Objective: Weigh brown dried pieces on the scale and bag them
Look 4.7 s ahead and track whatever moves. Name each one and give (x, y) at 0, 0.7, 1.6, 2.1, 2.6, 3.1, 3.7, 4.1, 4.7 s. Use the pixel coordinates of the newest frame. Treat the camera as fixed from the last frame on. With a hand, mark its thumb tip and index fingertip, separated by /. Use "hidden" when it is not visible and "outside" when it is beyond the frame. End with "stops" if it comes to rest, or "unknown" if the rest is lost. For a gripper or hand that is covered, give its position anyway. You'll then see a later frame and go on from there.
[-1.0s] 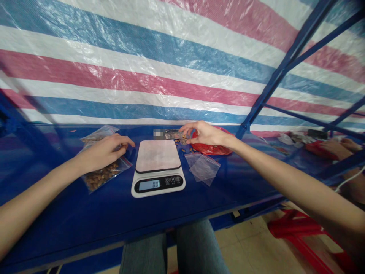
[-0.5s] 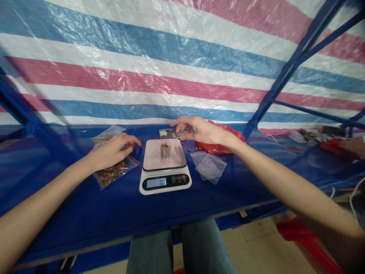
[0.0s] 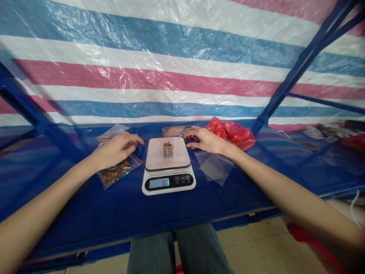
pinch of brown dried pieces: hidden hidden (192, 143) (190, 144) (193, 139) (161, 142) hidden hidden hidden
right hand: (186, 145)/(183, 140) (192, 141)/(191, 144) (183, 131)/(179, 131) (193, 145)/(191, 147) (199, 139)/(196, 142) (163, 143)/(162, 144) (205, 167)/(192, 164) (217, 155)/(207, 156) (208, 146)/(207, 151)

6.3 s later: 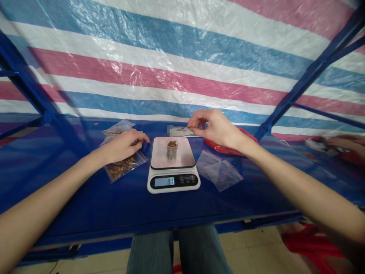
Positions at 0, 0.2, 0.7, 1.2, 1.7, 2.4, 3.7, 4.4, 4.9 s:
brown dried piece: (189, 129) (173, 140) hidden hidden hidden hidden hidden hidden hidden
right hand: (193, 131)/(189, 132) (178, 138)/(174, 140) (234, 127)/(225, 129) (227, 145)/(223, 145) (230, 143)/(224, 144) (230, 142)/(226, 141) (240, 134)/(232, 134) (240, 146)/(230, 145) (236, 143)/(229, 143)

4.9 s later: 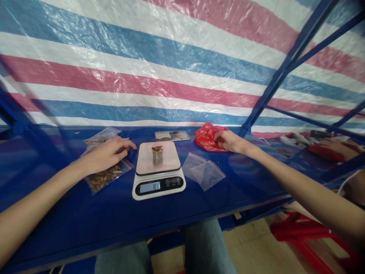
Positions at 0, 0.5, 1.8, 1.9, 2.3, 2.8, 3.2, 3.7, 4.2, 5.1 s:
red plastic bag: (212, 139) (212, 139) (212, 139) (212, 139) (212, 139) (212, 139) (219, 137) (220, 138) (224, 138) (221, 139)
right hand: (220, 144)/(214, 145) (214, 144)/(211, 144) (159, 147)/(154, 145) (159, 145)/(155, 146) (158, 143)/(156, 146) (226, 138)/(219, 139) (218, 138)/(212, 139) (212, 140)/(210, 140) (231, 135)/(226, 138) (219, 131)/(217, 132)

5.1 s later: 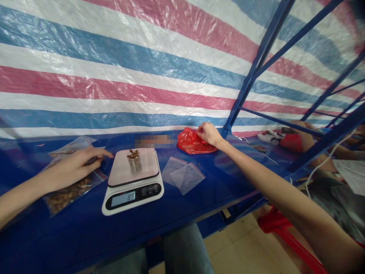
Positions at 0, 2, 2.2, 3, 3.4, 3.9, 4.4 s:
small bunch of brown dried pieces: hidden (208, 136) (209, 133) (130, 151) (129, 151) hidden hidden
right hand: (200, 133)/(199, 135) (209, 141)/(206, 142) (210, 136)/(207, 137) (134, 153)/(131, 155) (131, 156)/(125, 158) (147, 125)/(145, 125) (171, 142)/(165, 142)

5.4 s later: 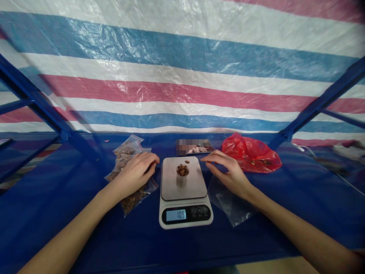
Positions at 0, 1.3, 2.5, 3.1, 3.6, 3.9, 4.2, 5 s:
clear zip bag: (237, 205) (237, 205) (237, 205) (237, 205) (236, 207) (257, 237) outside outside
red plastic bag: (250, 155) (250, 155) (243, 155) (253, 157) stops
left hand: (155, 164)/(158, 166) (154, 164)/(159, 163) (154, 164)/(159, 163) (137, 178)/(143, 173) (224, 264)/outside (245, 254)/(240, 231) (259, 248)/(256, 257) (239, 266)/outside
right hand: (207, 164)/(201, 163) (190, 162)/(188, 165) (258, 150)/(248, 149) (216, 176)/(214, 175) (238, 198)/(241, 196) (254, 214)/(248, 205) (264, 271)/(261, 242) (264, 272)/outside

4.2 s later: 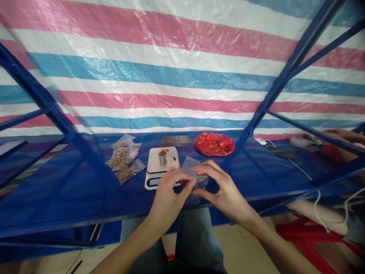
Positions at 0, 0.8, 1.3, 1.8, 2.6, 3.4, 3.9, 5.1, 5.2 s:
small clear plastic cup: (163, 158) (163, 158) (163, 158) (163, 158) (163, 158) (167, 138) (157, 146) (202, 158) (201, 161)
clear zip bag: (195, 187) (180, 192) (170, 181) (166, 182) (150, 161) (148, 155) (149, 156) (147, 155) (146, 155)
left hand: (194, 180)/(193, 185) (180, 185)/(178, 190) (172, 176)/(169, 181) (171, 185)/(179, 166) (153, 160)/(156, 155) (153, 149)/(153, 149) (155, 153)/(153, 150) (155, 145)/(156, 145) (154, 144)/(153, 146)
right hand: (194, 188)/(191, 173) (189, 182)/(186, 180) (174, 174)/(173, 168) (177, 181)/(173, 189) (172, 157)/(167, 152) (162, 143)/(163, 134) (154, 152)/(157, 143) (199, 160)/(206, 159) (198, 164)/(203, 162)

